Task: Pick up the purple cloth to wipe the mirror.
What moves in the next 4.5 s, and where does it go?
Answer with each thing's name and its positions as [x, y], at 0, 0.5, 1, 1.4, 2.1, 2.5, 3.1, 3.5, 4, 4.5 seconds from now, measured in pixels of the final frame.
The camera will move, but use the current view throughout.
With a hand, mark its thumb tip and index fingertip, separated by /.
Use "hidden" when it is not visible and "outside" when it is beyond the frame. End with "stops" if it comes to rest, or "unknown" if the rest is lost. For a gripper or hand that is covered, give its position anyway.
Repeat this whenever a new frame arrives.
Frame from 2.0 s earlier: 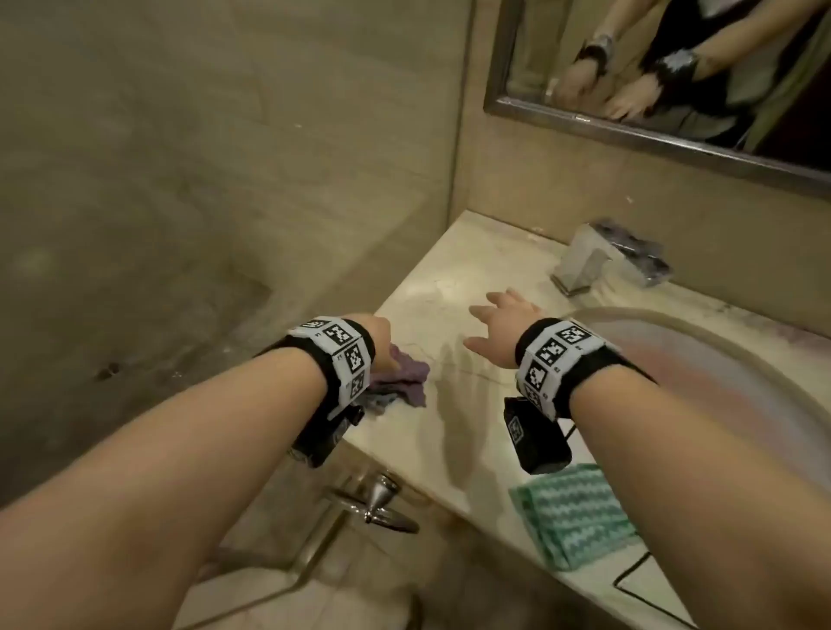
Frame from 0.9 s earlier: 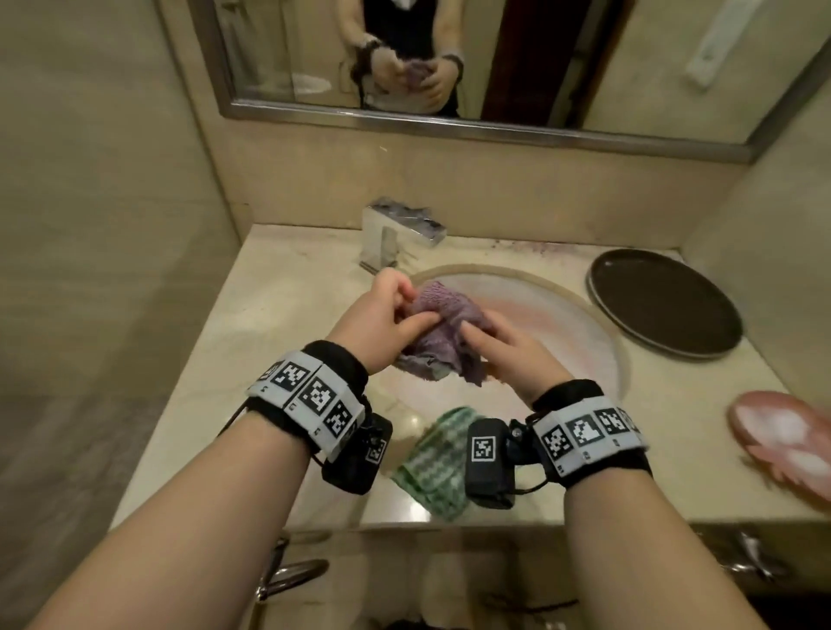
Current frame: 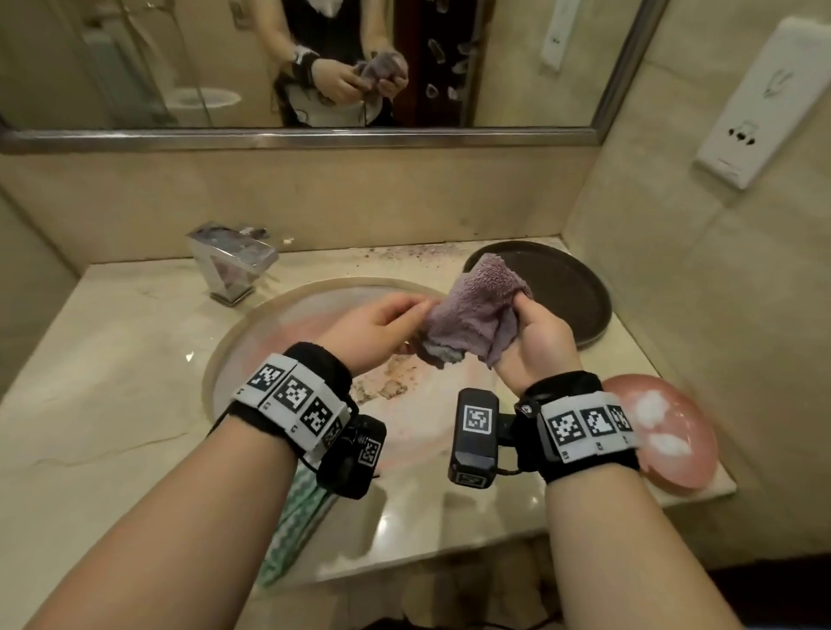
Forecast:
purple cloth: [475, 312] [535, 295] [679, 323] [693, 377] [663, 407] [688, 361] [640, 278] [605, 241] [615, 202] [576, 112]
left hand: [432, 308]/[444, 304] [506, 322]/[505, 310] [602, 349]/[592, 349] [638, 357]/[624, 357] [617, 353]/[608, 355] [615, 334]/[605, 338] [639, 220]/[627, 228] [607, 207]/[605, 187] [546, 156]/[617, 161] [559, 51]/[569, 20]
right hand: [510, 292]/[472, 288] [548, 290]/[546, 272] [678, 323]/[698, 301] [701, 378]/[699, 346] [676, 403]/[665, 384] [704, 349]/[689, 337] [656, 251]/[640, 237] [642, 221]/[604, 219] [666, 175]/[674, 118] [622, 97]/[636, 89]

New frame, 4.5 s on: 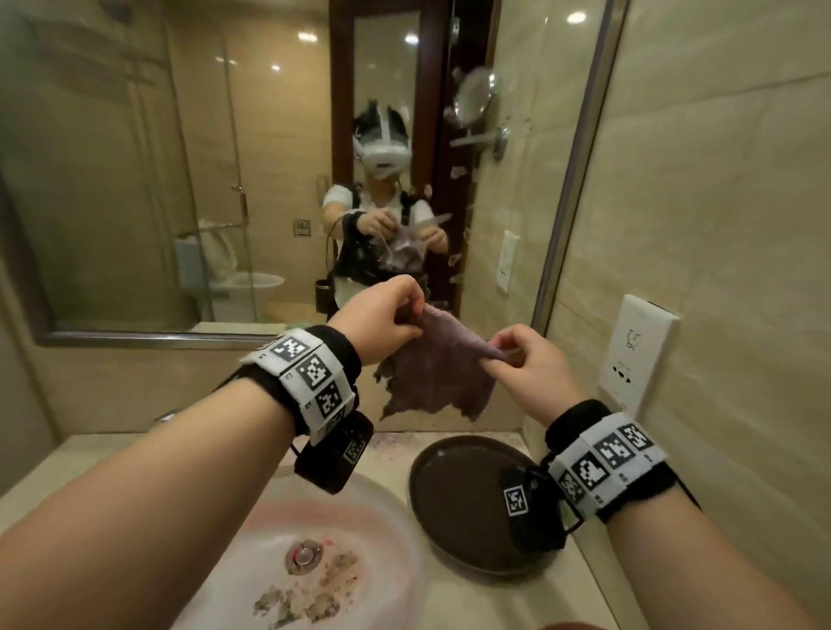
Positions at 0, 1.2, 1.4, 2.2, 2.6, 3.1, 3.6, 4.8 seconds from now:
purple cloth: [439, 365] [384, 112] [385, 96] [377, 77] [384, 79] [416, 80] [480, 93] [515, 121]
left hand: [421, 325]/[419, 312] [358, 82]/[360, 58] [352, 52]/[357, 30] [370, 94]/[358, 34] [376, 99]/[366, 35] [410, 101]/[402, 38] [469, 113]/[469, 52] [506, 134]/[511, 80]
right hand: [479, 355]/[486, 351] [420, 69]/[417, 63] [419, 54]/[417, 46] [376, 97]/[384, 46] [386, 104]/[395, 53] [419, 105]/[429, 55] [477, 116]/[494, 69] [511, 143]/[533, 98]

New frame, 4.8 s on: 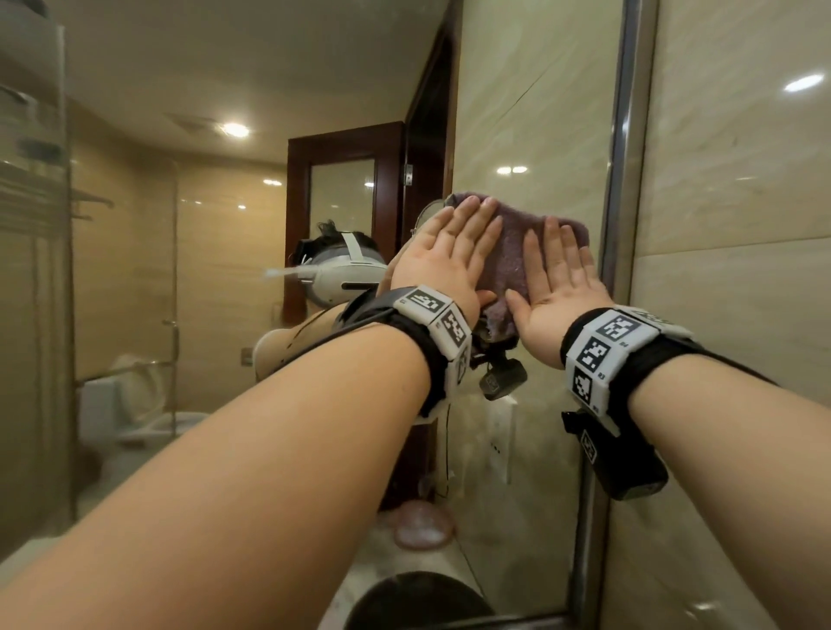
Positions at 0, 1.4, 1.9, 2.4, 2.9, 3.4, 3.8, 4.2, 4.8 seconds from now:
purple cloth: [510, 260] [238, 288] [287, 285] [408, 297] [547, 313] [544, 316] [444, 321] [295, 330] [226, 371]
left hand: [499, 280]/[499, 203] [233, 325]/[198, 240] [284, 318]/[252, 237] [401, 328]/[384, 250] [540, 337]/[538, 266] [532, 343]/[532, 271] [430, 354]/[424, 274] [280, 364]/[255, 283] [218, 400]/[180, 321]
right hand: [506, 291]/[531, 228] [249, 329]/[261, 249] [298, 324]/[309, 246] [412, 334]/[429, 265] [544, 341]/[565, 284] [538, 348]/[562, 289] [443, 355]/[465, 288] [303, 365]/[320, 287] [234, 403]/[251, 326]

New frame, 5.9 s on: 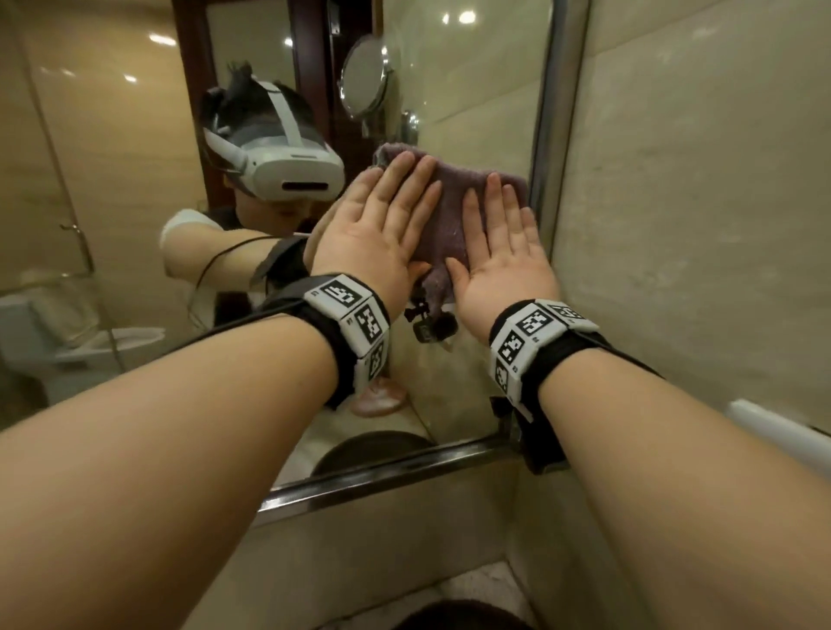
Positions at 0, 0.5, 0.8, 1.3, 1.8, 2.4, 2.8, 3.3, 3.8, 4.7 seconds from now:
purple cloth: [451, 214] [473, 223] [400, 234] [170, 288] [88, 323] [257, 324] [438, 294] [464, 290] [329, 331] [162, 397]
left hand: [438, 249]/[434, 162] [460, 260]/[460, 177] [382, 275]/[380, 188] [149, 335]/[105, 240] [82, 375]/[9, 284] [249, 364]/[206, 285] [425, 328]/[418, 253] [447, 324]/[451, 253] [301, 373]/[300, 303] [145, 451]/[101, 378]
right hand: [446, 255]/[471, 185] [470, 265]/[495, 196] [402, 279]/[426, 205] [194, 336]/[206, 249] [125, 376]/[131, 292] [274, 362]/[280, 289] [441, 325]/[453, 260] [466, 324]/[489, 259] [334, 373]/[350, 299] [189, 458]/[201, 368]

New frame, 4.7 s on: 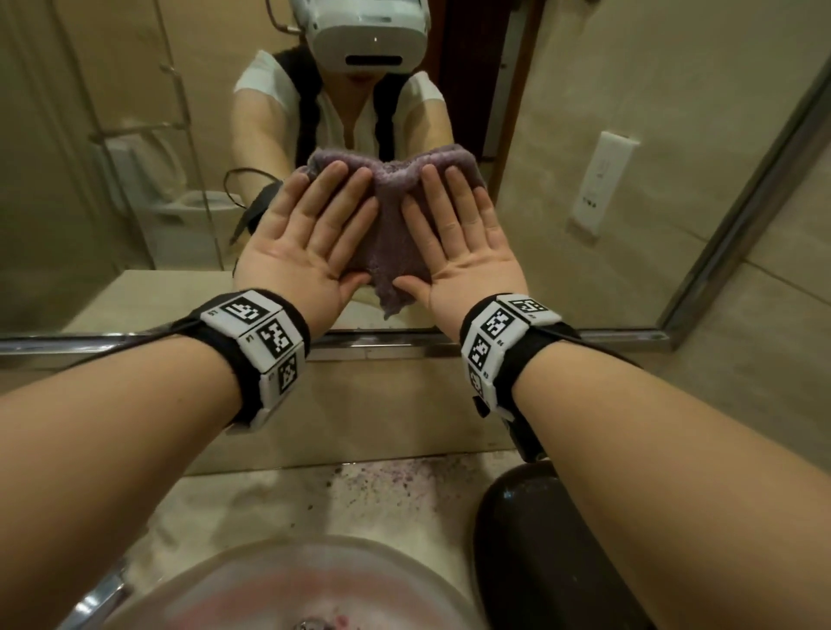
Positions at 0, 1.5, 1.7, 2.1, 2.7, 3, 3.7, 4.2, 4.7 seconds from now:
purple cloth: [391, 214] [679, 231] [620, 238] [502, 250] [422, 263] [498, 263] [662, 281] [630, 333] [583, 343]
left hand: [375, 263]/[363, 176] [647, 264]/[683, 196] [589, 271]/[616, 203] [480, 289]/[495, 216] [408, 309]/[408, 234] [482, 302]/[486, 232] [651, 317]/[671, 255] [636, 349]/[612, 341] [566, 342]/[565, 320]
right hand: [400, 281]/[412, 197] [639, 276]/[700, 201] [588, 284]/[642, 205] [491, 311]/[521, 224] [438, 331]/[443, 246] [500, 308]/[518, 229] [639, 322]/[680, 260] [644, 356]/[636, 328] [600, 364]/[587, 331]

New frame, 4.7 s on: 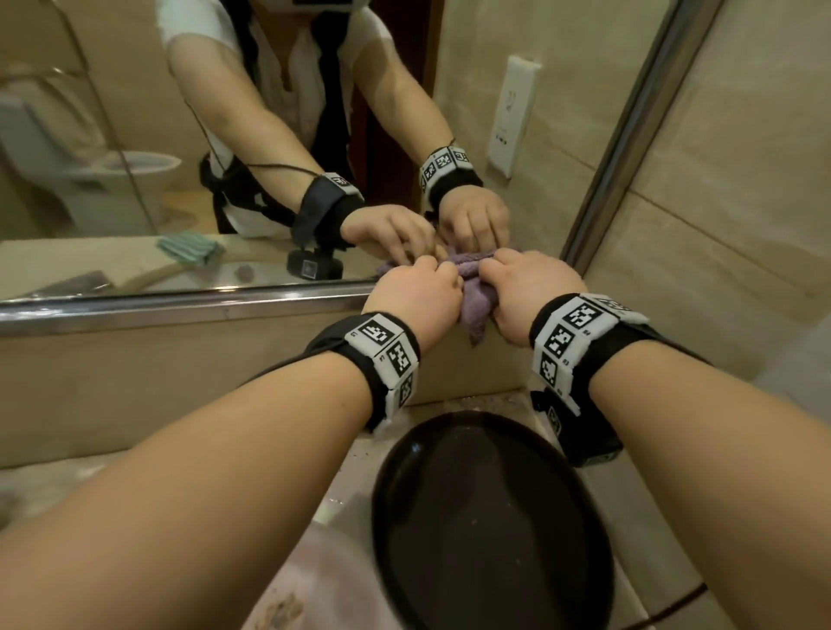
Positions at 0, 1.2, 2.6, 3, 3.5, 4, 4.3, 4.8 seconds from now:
purple cloth: [473, 288] [471, 285] [277, 313] [153, 322] outside outside outside outside
left hand: [451, 288]/[456, 265] [438, 293]/[436, 268] [240, 305]/[257, 291] [105, 324]/[138, 304] outside outside outside outside
right hand: [489, 309]/[479, 275] [483, 309]/[483, 273] [309, 292]/[299, 272] [180, 300]/[176, 281] outside outside outside outside

